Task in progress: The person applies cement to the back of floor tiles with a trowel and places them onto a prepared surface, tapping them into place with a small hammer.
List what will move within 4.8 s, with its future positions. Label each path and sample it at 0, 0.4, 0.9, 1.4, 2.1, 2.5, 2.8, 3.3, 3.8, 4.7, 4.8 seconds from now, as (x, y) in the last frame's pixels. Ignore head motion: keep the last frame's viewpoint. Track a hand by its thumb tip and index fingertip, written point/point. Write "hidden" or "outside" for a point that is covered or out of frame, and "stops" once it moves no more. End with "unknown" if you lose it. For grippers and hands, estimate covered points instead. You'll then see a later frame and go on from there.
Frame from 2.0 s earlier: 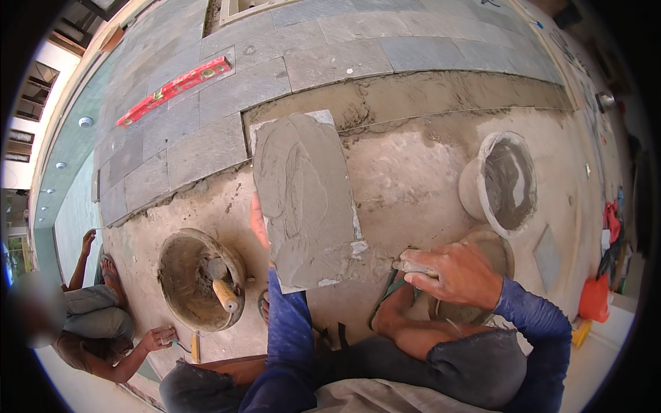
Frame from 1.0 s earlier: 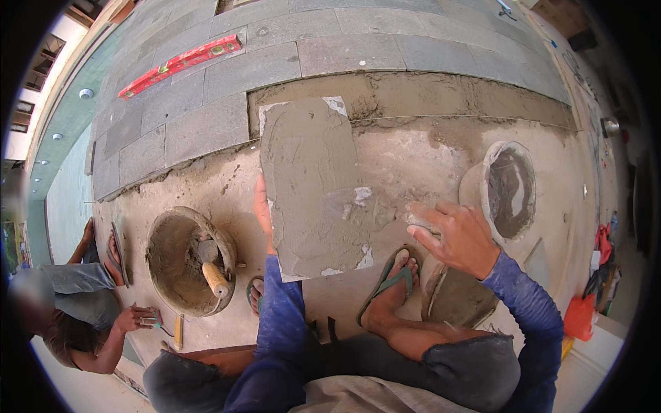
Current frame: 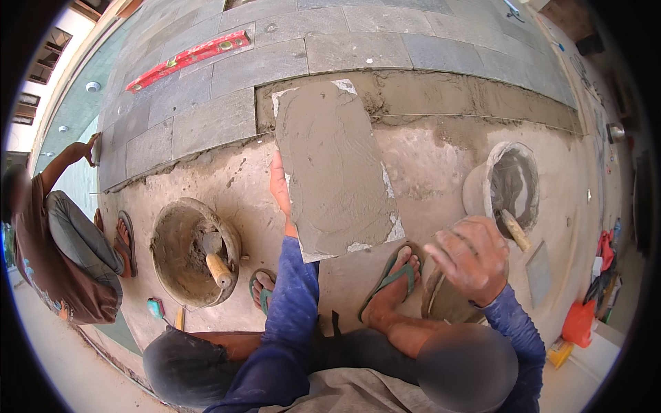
rectangular gray stone tile: (335, 169) (331, 157) (250, 89) (351, 75) (351, 96) (344, 118) (329, 113) (320, 107) stops
left hand: (275, 154)/(298, 135) (265, 151)/(286, 124) (322, 154)/(327, 150) (326, 140)/(332, 145) (290, 135)/(283, 141) (288, 133)/(274, 135) (278, 126)/(265, 129) (271, 120)/(259, 124) stops
right hand: (447, 238)/(452, 230) (373, 248)/(356, 245) (268, 15)/outside (342, 15)/outside (414, 67)/(423, 74) (411, 112)/(414, 115) (390, 106)/(393, 108) (379, 98)/(382, 100) stops

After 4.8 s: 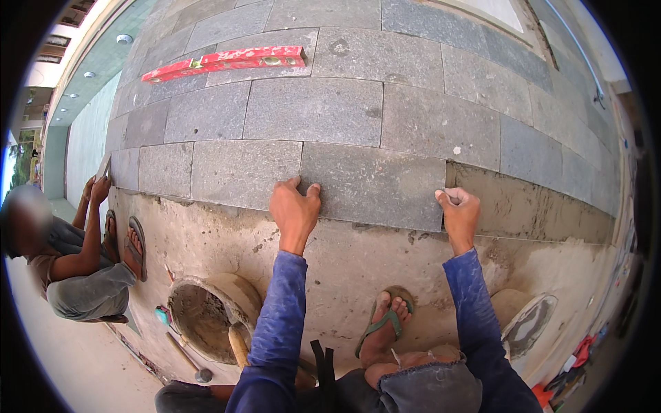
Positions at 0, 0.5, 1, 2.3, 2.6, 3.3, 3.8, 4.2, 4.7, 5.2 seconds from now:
left hand: (314, 186)/(294, 179) (312, 188)/(297, 182) (312, 192)/(296, 178) (406, 202)/(395, 168) (400, 203)/(389, 168) (384, 201)/(370, 163) (391, 205)/(381, 162) (368, 223)/(357, 184) (393, 255)/(371, 236) outside
right hand: (440, 193)/(444, 194) (439, 193)/(444, 193) (439, 193)/(446, 192) (425, 206)/(436, 185) (433, 205)/(445, 183) (454, 201)/(457, 191) (441, 204)/(441, 191) (415, 236)/(424, 239) (384, 347)/(391, 347) (416, 325)/(425, 325)

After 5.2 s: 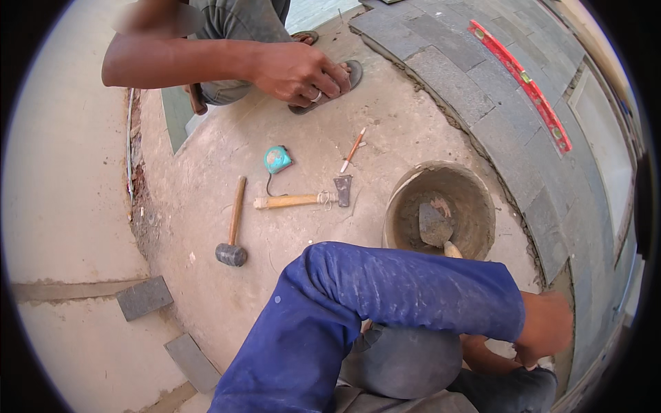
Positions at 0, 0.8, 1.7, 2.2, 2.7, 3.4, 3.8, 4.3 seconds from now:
small hammer with yellow wooden handle: (308, 198) (313, 204) (544, 310) (594, 347) (580, 360) (591, 301) (597, 290) (599, 283)
left hand: (528, 358)/(531, 344) (312, 209)/(307, 196) (489, 306)/(505, 282) (553, 271)/(566, 252) (539, 254)/(545, 227) unknown
right hand: (520, 328)/(518, 334) (527, 318)/(532, 316) (542, 347)/(540, 300) (594, 363)/(596, 361) (580, 371)/(583, 375) (585, 306)/(590, 307) (591, 292)/(599, 291) (595, 282)/(603, 280)

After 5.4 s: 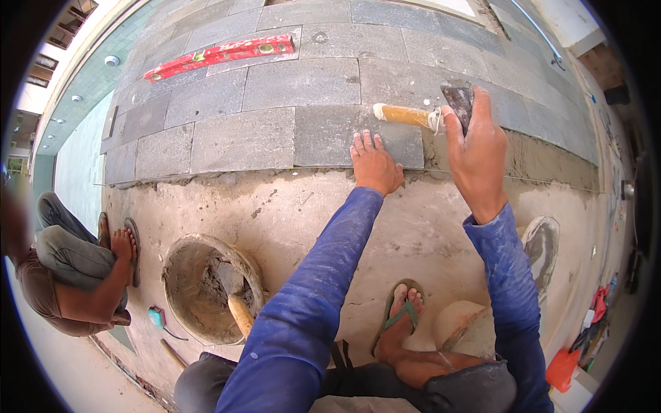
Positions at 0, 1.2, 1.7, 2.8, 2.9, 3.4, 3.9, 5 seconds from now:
small hammer with yellow wooden handle: (424, 118) (396, 105) (372, 112) (359, 131) (354, 133) (390, 112) (429, 128) (439, 152)
left hand: (398, 165)/(374, 135) (397, 165)/(374, 134) (399, 164)/(377, 133) (409, 156)/(381, 129) (408, 155)/(381, 130) (389, 159)/(372, 131) (344, 145)/(348, 127) (345, 140)/(346, 125)
right hand: (450, 109)/(465, 86) (420, 95)/(435, 68) (389, 101)/(406, 72) (376, 115)/(389, 82) (374, 117)/(387, 84) (411, 100)/(429, 72) (446, 124)/(463, 100) (457, 138)/(471, 120)

